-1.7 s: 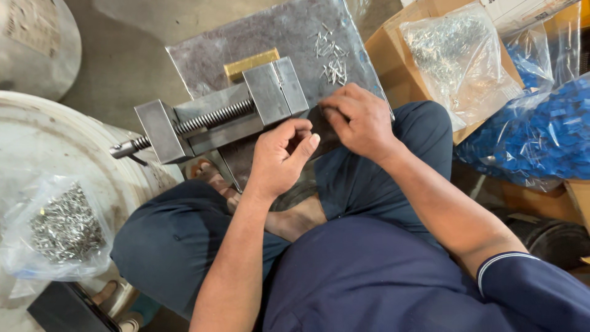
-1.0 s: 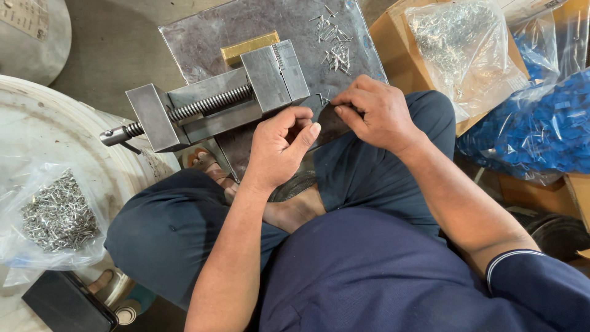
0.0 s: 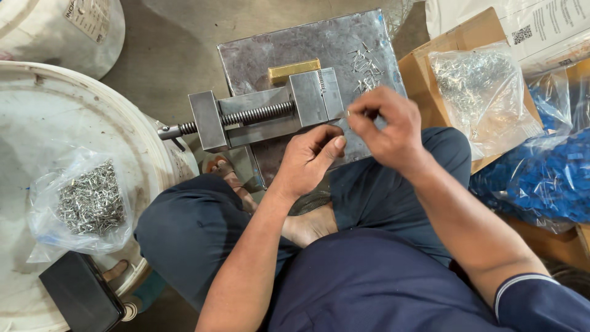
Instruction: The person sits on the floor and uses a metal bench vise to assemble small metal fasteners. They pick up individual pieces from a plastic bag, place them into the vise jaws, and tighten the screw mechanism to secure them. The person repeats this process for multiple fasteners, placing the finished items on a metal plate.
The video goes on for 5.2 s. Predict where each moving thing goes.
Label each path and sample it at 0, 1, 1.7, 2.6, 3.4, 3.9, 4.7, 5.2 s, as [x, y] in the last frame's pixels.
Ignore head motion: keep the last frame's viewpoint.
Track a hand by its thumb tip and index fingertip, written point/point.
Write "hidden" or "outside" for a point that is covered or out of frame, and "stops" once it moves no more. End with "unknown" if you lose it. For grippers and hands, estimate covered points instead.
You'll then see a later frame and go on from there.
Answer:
small bent metal pin: [344, 114] [325, 88] hidden hidden hidden hidden hidden hidden
small bent metal pin: hidden hidden [352, 126] [344, 113] [327, 91] [324, 93] hidden hidden
right hand: [350, 116]/[354, 111] [349, 93]/[348, 82] [359, 130]/[361, 124] [352, 116]/[355, 111] [334, 94]/[335, 87] [363, 105]/[365, 98] [353, 120]/[356, 115] [351, 131]/[350, 128]

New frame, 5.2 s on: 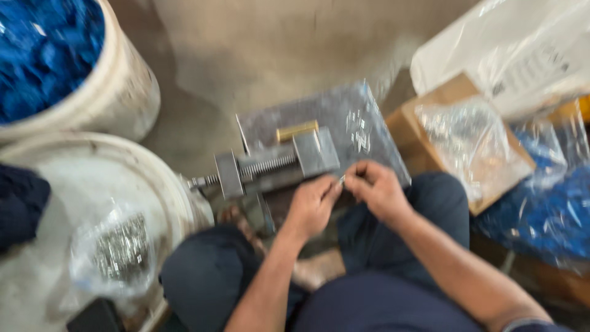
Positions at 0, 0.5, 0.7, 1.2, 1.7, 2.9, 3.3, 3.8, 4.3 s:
small bent metal pin: [342, 179] [329, 153] [326, 155] [326, 154] [323, 154] hidden hidden hidden hidden
left hand: [342, 187]/[340, 186] [347, 192]/[344, 179] stops
right hand: [349, 181]/[348, 178] [335, 154]/[337, 149] [333, 153]/[334, 148] [333, 153]/[333, 148] [371, 138]/[371, 133] [366, 176]/[365, 169] [357, 171]/[355, 163] [365, 166]/[363, 161] [363, 169]/[365, 165]

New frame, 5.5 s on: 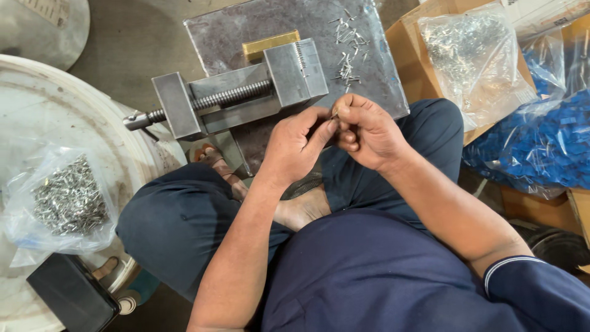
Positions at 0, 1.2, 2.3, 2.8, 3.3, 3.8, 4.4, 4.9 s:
small bent metal pin: [335, 116] [310, 76] [306, 78] hidden hidden hidden hidden hidden
small bent metal pin: hidden hidden [341, 104] [335, 114] [315, 79] [310, 78] hidden hidden
right hand: [347, 107]/[345, 114] [320, 76]/[319, 69] [346, 100]/[350, 97] [340, 116]/[342, 110] [322, 79]/[325, 71] [357, 60]/[353, 51] [342, 85]/[339, 65] [344, 86]/[344, 79]

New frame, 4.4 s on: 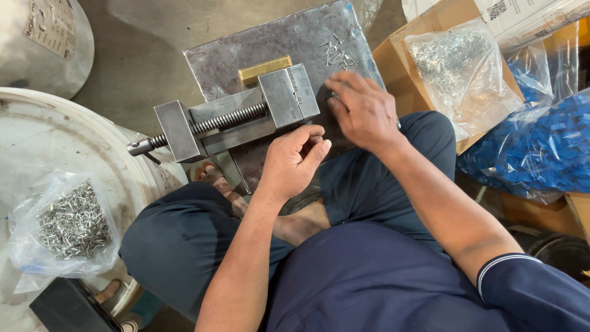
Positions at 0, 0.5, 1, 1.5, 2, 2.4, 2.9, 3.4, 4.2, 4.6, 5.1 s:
small bent metal pin: hidden [327, 104] [327, 107] [330, 131] [327, 130] [330, 114] [306, 95] [306, 96] hidden hidden hidden
small bent metal pin: hidden hidden hidden hidden hidden hidden hidden hidden hidden [328, 108] [311, 137]
left hand: [327, 144]/[323, 134] [325, 144]/[321, 134] [326, 142]/[322, 133] [326, 140]/[327, 137] [325, 137]/[323, 137] [330, 137]/[326, 131] [334, 143]/[328, 130] [334, 142]/[328, 130] [331, 145]/[325, 131] [319, 151]/[313, 144] [312, 147]/[309, 137]
right hand: [333, 104]/[329, 86] [335, 105]/[335, 98] [330, 107]/[334, 105] [329, 130]/[339, 124] [334, 131]/[335, 124] [332, 117]/[334, 111] [313, 94]/[313, 88] [312, 95]/[312, 88] [352, 93]/[352, 86] [335, 112]/[337, 106] [315, 137]/[313, 140]

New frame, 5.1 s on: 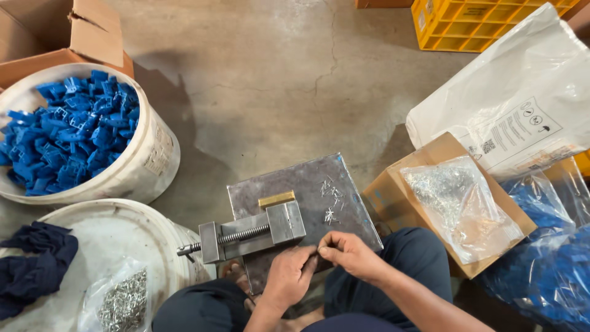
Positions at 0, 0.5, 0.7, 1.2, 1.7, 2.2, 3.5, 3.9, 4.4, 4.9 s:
small bent metal pin: [317, 250] [315, 249] [321, 244] [304, 223] [305, 223] hidden hidden hidden hidden hidden
small bent metal pin: hidden hidden hidden hidden hidden hidden [318, 251] [305, 227] hidden hidden
right hand: [321, 250]/[321, 252] [318, 253]/[319, 247] [326, 244]/[327, 239] [311, 223]/[311, 219] [311, 224]/[310, 220] [365, 209]/[364, 204] [322, 250]/[324, 246] [310, 228]/[312, 224] [332, 216]/[331, 212] [345, 224]/[345, 219]

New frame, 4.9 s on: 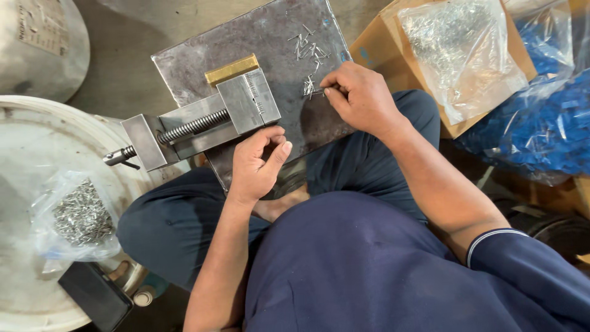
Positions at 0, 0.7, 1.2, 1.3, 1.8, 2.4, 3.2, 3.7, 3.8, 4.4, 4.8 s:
small bent metal pin: [318, 90] [315, 121] [293, 126] [284, 115] [275, 104] hidden hidden hidden hidden hidden hidden
small bent metal pin: hidden hidden hidden hidden hidden hidden [311, 107] [305, 123] [303, 133] [284, 127] [277, 104]
left hand: [289, 145]/[284, 133] [295, 145]/[289, 128] [292, 133]/[295, 132] [294, 134]/[296, 127] [301, 137]/[298, 123] [294, 142]/[292, 129] [295, 145]/[289, 133] [300, 140]/[294, 128] [301, 138]/[296, 132] [274, 129]/[289, 139] [280, 127]/[296, 131]
right hand: [327, 91]/[328, 85] [322, 123]/[321, 119] [299, 124]/[300, 120] [296, 114]/[297, 110] [282, 103]/[281, 98] [333, 78]/[333, 72] [318, 109]/[317, 104] [314, 123]/[318, 118] [309, 130]/[312, 126] [289, 125]/[290, 119] [282, 104]/[284, 97]

